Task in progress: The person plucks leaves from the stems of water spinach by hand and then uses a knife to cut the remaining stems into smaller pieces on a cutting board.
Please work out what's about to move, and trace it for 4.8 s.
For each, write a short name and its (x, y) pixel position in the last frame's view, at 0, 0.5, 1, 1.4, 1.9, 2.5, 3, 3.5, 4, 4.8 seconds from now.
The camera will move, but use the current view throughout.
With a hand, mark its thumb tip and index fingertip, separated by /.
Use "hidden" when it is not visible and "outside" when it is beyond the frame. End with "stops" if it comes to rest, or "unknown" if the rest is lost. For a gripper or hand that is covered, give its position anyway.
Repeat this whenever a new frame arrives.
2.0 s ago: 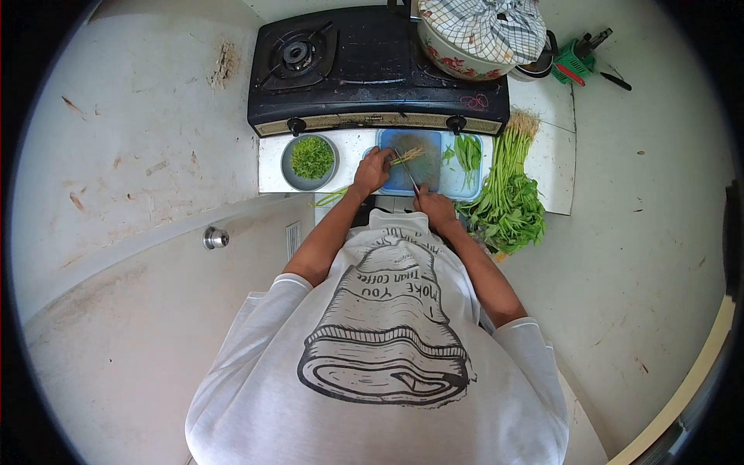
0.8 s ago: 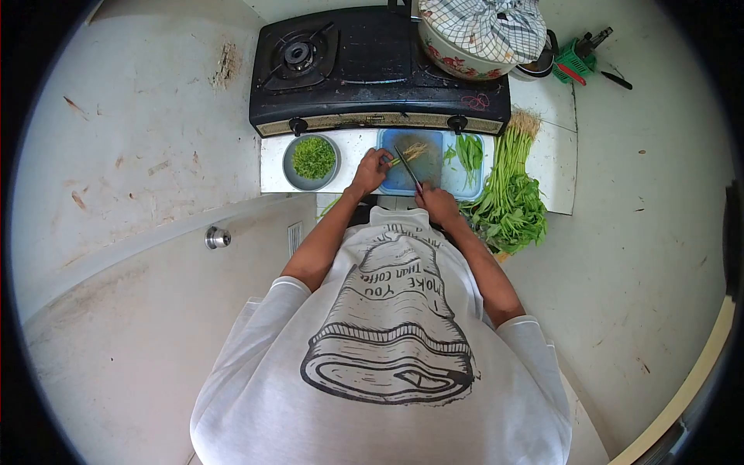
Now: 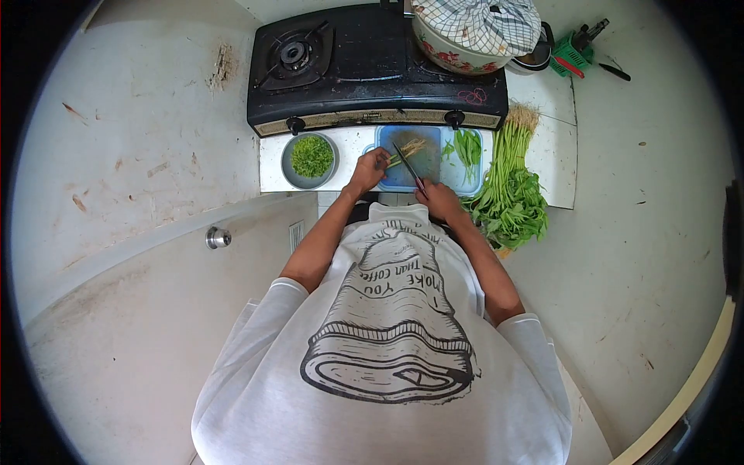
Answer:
kitchen knife with red handle: (415, 176) (414, 177) (418, 177) (419, 175) (415, 178) (416, 181) (424, 181) stops
green water spinach stems: (351, 189) (352, 190) (352, 190) (351, 188) (351, 184) (330, 163) (348, 156) (352, 151) stops
left hand: (389, 162)/(389, 159) (390, 160)/(391, 164) (389, 163)/(390, 167) (390, 167)/(390, 167) (387, 166)/(390, 164) (370, 145)/(370, 141) (386, 144)/(393, 135) (392, 142)/(399, 133) (408, 161)/(407, 145) (410, 157)/(407, 143)

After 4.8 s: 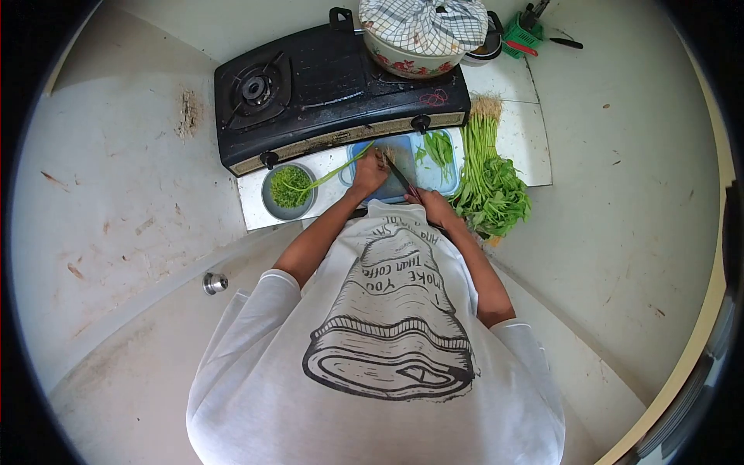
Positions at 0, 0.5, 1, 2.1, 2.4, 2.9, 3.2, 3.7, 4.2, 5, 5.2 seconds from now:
kitchen knife with red handle: (407, 186) (413, 186) (413, 190) (401, 209) (389, 215) (402, 202) (391, 204) (381, 210) (383, 235) (435, 273) (447, 278)
tan water spinach root ends: (385, 157) (393, 160) (397, 161) (370, 195) (357, 190) (364, 173) (370, 173) (370, 175) (371, 199) (437, 240) (452, 246)
left hand: (385, 169)/(380, 157) (390, 171)/(388, 158) (396, 170)/(394, 162) (377, 200)/(365, 194) (360, 192)/(352, 186) (361, 182)/(360, 172) (366, 181)/(365, 172) (369, 182)/(367, 175) (372, 206)/(369, 198) (435, 245)/(435, 235) (451, 252)/(454, 241)
right hand: (406, 196)/(415, 199) (410, 198)/(419, 203) (411, 201)/(417, 205) (406, 221)/(414, 218) (390, 226)/(400, 226) (400, 208)/(405, 211) (388, 212)/(394, 216) (380, 219)/(386, 226) (381, 243)/(387, 251) (431, 280)/(428, 285) (444, 285)/(440, 290)

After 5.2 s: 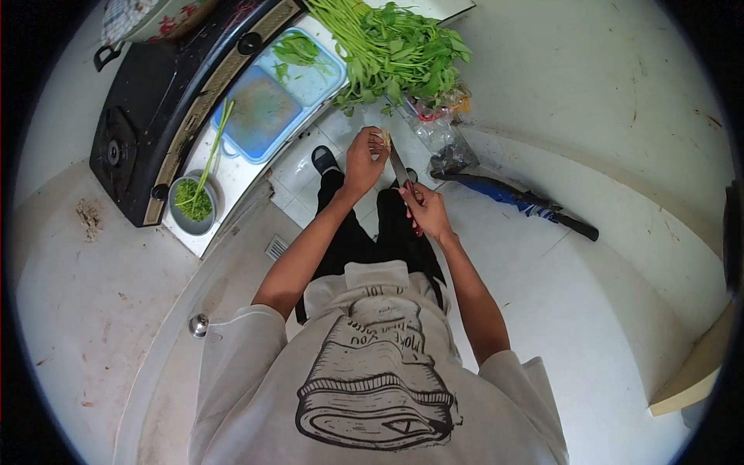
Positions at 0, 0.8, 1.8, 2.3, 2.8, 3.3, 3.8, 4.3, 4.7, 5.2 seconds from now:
kitchen knife with red handle: (402, 180) (456, 155) (473, 134) (470, 137) (440, 157) (338, 163) (245, 130) (259, 104) (268, 84) (199, 59)
green water spinach stems: (213, 152) (213, 152) (213, 152) (213, 152) (213, 152) (213, 152) (211, 157) (226, 153) (228, 148) (220, 147)
tan water spinach root ends: (384, 139) (454, 109) (470, 73) hidden hidden hidden hidden hidden hidden hidden
left hand: (386, 148)/(381, 132) (455, 124)/(455, 117) (467, 80)/(465, 75) (452, 117)/(451, 118) (394, 130)/(400, 132) (285, 140)/(293, 138) (201, 145)/(195, 139) (222, 141)/(210, 128) (221, 129)/(216, 127) (209, 125)/(207, 124)
right hand: (402, 191)/(404, 199) (454, 159)/(453, 168) (472, 139)/(466, 147) (473, 142)/(461, 150) (449, 161)/(434, 174) (343, 157)/(335, 186) (250, 124)/(256, 150) (260, 98)/(276, 118) (271, 81)/(283, 93) (197, 83)/(201, 76)

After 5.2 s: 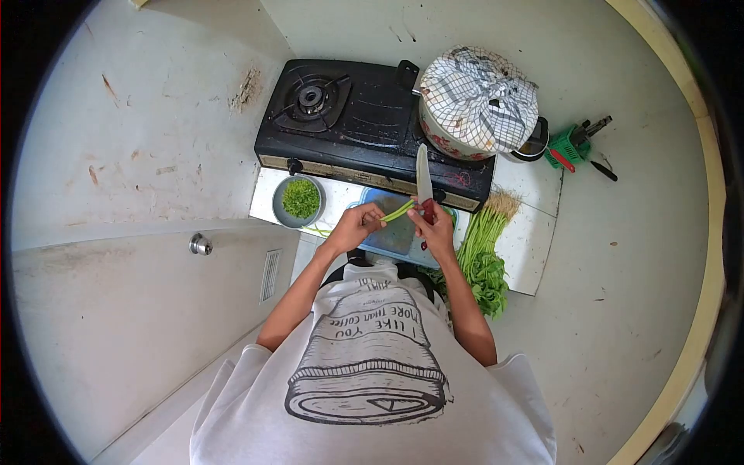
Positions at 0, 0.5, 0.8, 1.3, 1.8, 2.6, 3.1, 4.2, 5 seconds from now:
kitchen knife with red handle: (425, 198) (439, 205) (445, 212) (458, 219) (442, 221) (393, 248) (415, 246) (416, 243) (384, 245)
green water spinach stems: (363, 224) (376, 225) (380, 229) (383, 228) (376, 227) (372, 221) (366, 223) (365, 224) (373, 224)
left hand: (383, 226)/(383, 223) (389, 229)/(390, 229) (390, 232)/(395, 233) (375, 229)/(382, 229) (370, 229)/(374, 227) (365, 222)/(368, 220) (362, 224)/(365, 221) (361, 226)/(365, 222) (368, 224)/(369, 220)
right hand: (410, 210)/(413, 201) (421, 213)/(425, 204) (426, 220)/(430, 214) (436, 222)/(438, 217) (427, 225)/(430, 221) (390, 256)/(397, 258) (407, 250)/(413, 256) (410, 249)/(418, 253) (380, 253)/(390, 256)

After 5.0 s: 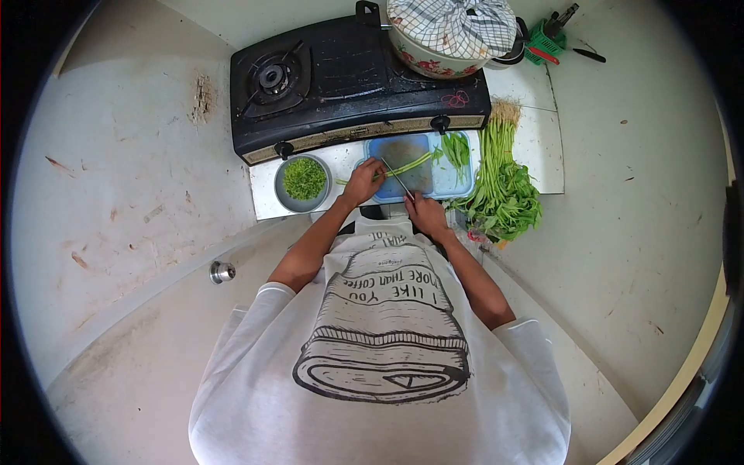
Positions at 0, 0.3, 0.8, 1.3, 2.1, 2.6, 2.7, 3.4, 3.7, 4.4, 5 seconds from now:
kitchen knife with red handle: (407, 191) (401, 195) (396, 189) (396, 191) (414, 185) (457, 194) (457, 193) (453, 184) (452, 183) (449, 181) (425, 201)
green water spinach stems: (387, 174) (387, 175) (385, 175) (375, 177) (366, 162) (402, 151) stops
short thick green stem pieces: hidden hidden hidden (417, 164) (417, 164) (417, 164) (417, 164) (412, 165) (412, 165) (399, 169) (400, 169)
left hand: (383, 176)/(383, 172) (382, 176)/(383, 173) (381, 176)/(382, 173) (381, 175)/(382, 172) (379, 163)/(382, 155) (418, 155)/(422, 148) (420, 156)/(424, 149) (410, 178)/(408, 164) (409, 175)/(410, 162) (388, 175)/(391, 166) (384, 180)/(385, 173)
right hand: (406, 200)/(417, 200) (400, 204)/(411, 206) (394, 198)/(404, 204) (393, 202)/(404, 207) (410, 194)/(414, 196) (451, 202)/(452, 209) (453, 202)/(454, 209) (452, 193)/(456, 200) (453, 193)/(457, 199) (449, 190)/(454, 194) (426, 209)/(433, 213)

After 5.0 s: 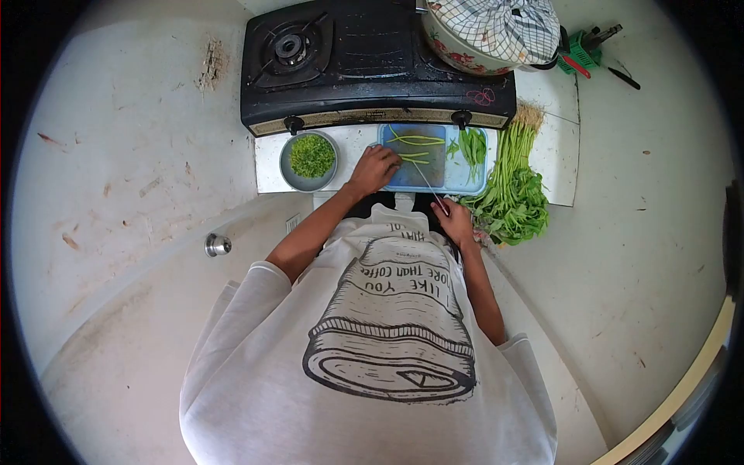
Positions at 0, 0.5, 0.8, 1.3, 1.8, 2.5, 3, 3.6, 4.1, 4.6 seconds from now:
kitchen knife with red handle: (435, 195) (426, 193) (424, 195) (419, 198) (417, 201) (439, 214) (482, 272) (504, 313) (498, 303) (470, 235)
left hand: (396, 168)/(398, 162) (394, 171)/(396, 165) (387, 176)/(396, 167) (382, 180)/(394, 168) (379, 185)/(389, 173) (407, 192)/(421, 181) (479, 246)/(498, 244) (512, 282)/(532, 283) (490, 272)/(508, 270) (427, 187)/(433, 178)
right hand: (434, 204)/(441, 208) (427, 203)/(432, 212) (423, 206)/(427, 212) (418, 206)/(421, 214) (416, 210)/(420, 217) (438, 221)/(432, 230) (482, 275)/(467, 278) (505, 315)/(490, 309) (497, 306)/(483, 301) (465, 240)/(456, 245)

